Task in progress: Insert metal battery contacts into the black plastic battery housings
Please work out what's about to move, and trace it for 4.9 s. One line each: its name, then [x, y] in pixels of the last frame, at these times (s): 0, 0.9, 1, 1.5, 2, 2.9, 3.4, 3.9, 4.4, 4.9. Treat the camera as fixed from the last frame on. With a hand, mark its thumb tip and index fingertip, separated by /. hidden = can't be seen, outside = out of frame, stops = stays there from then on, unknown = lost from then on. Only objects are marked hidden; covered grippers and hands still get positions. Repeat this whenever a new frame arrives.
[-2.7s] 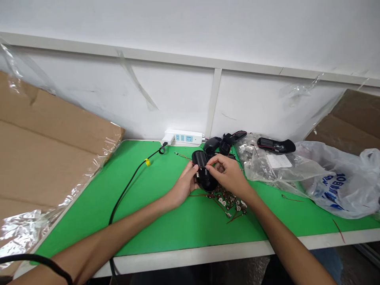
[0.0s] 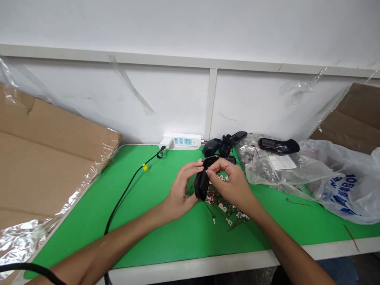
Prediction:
black plastic battery housing: [202, 180] [202, 187] [201, 188] [200, 192] [200, 192] [201, 194] [198, 177] [191, 176] [198, 191] [201, 192]
metal battery contact with red wire: [207, 171] [206, 176] [206, 176] [207, 179] [207, 180] [206, 182] [206, 172] [194, 173] [200, 196] [202, 197]
left hand: [205, 191]/[202, 169] [206, 198]/[202, 178] stops
right hand: [209, 172]/[209, 175] [210, 178]/[211, 183] [210, 178]/[212, 184] [210, 183]/[212, 186] [209, 184]/[213, 186] [210, 185]/[214, 190] [207, 171]/[206, 175] [211, 175]/[208, 161] [202, 201]/[201, 170] [202, 200]/[200, 175]

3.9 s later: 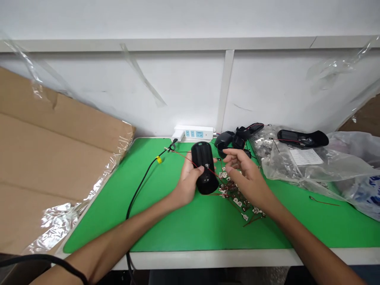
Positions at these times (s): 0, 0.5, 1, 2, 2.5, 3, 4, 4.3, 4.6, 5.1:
black plastic battery housing: [204, 168] [213, 183] [216, 185] [216, 185] [214, 177] [212, 178] [208, 180] [209, 185] stops
metal battery contact with red wire: [207, 165] [216, 189] [218, 190] [219, 187] [219, 179] [213, 175] [209, 173] [213, 178] [213, 178] [214, 184]
left hand: [205, 167]/[204, 153] [218, 192]/[218, 169] [220, 190]/[221, 167] [219, 188]/[219, 166] [213, 189]/[213, 164] unknown
right hand: [227, 167]/[223, 153] [217, 194]/[216, 162] [217, 192]/[215, 167] [219, 190]/[216, 164] [215, 190]/[224, 157] [216, 183]/[214, 181] [230, 174]/[231, 166] [231, 175]/[232, 167] [230, 176]/[231, 168] [224, 190]/[227, 171]

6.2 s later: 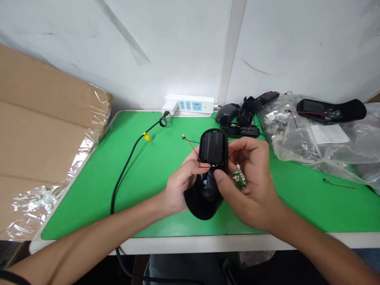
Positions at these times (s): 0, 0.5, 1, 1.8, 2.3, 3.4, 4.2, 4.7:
black plastic battery housing: [209, 173] [214, 175] [218, 177] [217, 178] [216, 178] [205, 155] [213, 158] [209, 159]
metal battery contact with red wire: [214, 166] [218, 172] [220, 177] [221, 180] [221, 180] [211, 155] [218, 168] [214, 168]
left hand: [211, 167]/[218, 150] [218, 173]/[219, 148] [224, 174]/[224, 150] [231, 186]/[227, 155] [229, 181]/[227, 158] [213, 167]/[205, 136] [220, 179]/[225, 140] [218, 178]/[223, 143]
right hand: [218, 175]/[229, 150] [221, 178]/[232, 155] [223, 184]/[231, 165] [225, 186]/[229, 165] [223, 186]/[228, 166] [218, 179]/[227, 149] [242, 170]/[235, 165] [240, 177]/[231, 173]

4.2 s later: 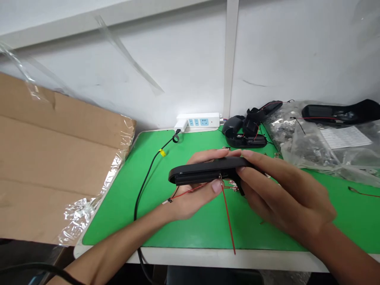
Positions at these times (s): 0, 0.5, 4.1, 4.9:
black plastic battery housing: [217, 169] [214, 170] [226, 228] [202, 161]
metal battery contact with red wire: [220, 177] [218, 178] [315, 166] [232, 158]
left hand: [224, 187]/[225, 154] [222, 187]/[225, 156] [182, 233]/[233, 196] [212, 163]/[196, 165]
right hand: [245, 179]/[237, 174] [243, 185]/[233, 182] [314, 170]/[294, 176] [239, 166]/[231, 160]

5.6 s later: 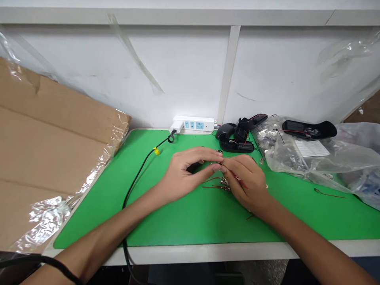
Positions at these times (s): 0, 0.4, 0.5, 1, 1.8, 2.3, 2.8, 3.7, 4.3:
metal battery contact with red wire: [222, 163] [206, 147] [207, 147] [217, 163] [217, 163] [218, 164] [219, 167] [218, 167] [223, 167]
left hand: [219, 168]/[224, 162] [205, 146]/[205, 141] [207, 149]/[207, 142] [215, 164]/[215, 161] [217, 164]/[217, 160] [218, 169]/[217, 164] [218, 171]/[218, 166] [218, 171]/[218, 168] [220, 174]/[220, 168]
right hand: [223, 171]/[216, 166] [223, 166]/[221, 159] [220, 173]/[218, 169] [221, 176]/[221, 178] [220, 164]/[221, 161] [221, 167]/[221, 165] [223, 170]/[222, 170] [220, 167]/[221, 167] [227, 169]/[227, 168]

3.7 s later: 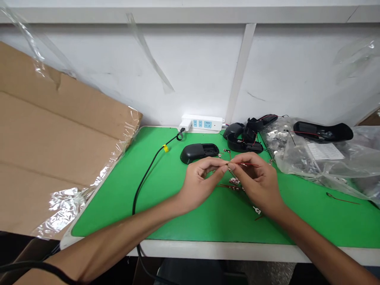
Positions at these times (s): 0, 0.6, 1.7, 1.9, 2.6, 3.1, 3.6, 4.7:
black plastic battery housing: [199, 152] [199, 152] [199, 152] [199, 152] [199, 152] [203, 148] [206, 143] [217, 155]
metal battery contact with red wire: [228, 165] [234, 165] [226, 163] [228, 163] [231, 159] [240, 150] [223, 165] [225, 162]
left hand: [228, 169]/[228, 166] [231, 172]/[231, 166] [226, 159]/[226, 161] [225, 161]/[228, 162] [212, 149]/[211, 151] [207, 156]/[200, 142] [219, 154]/[202, 144] [228, 176]/[225, 142]
right hand: [230, 165]/[231, 165] [239, 167]/[238, 166] [229, 174]/[228, 166] [230, 167]/[230, 168] [235, 159]/[235, 161] [243, 147]/[241, 150] [225, 169]/[226, 171] [229, 162]/[229, 166]

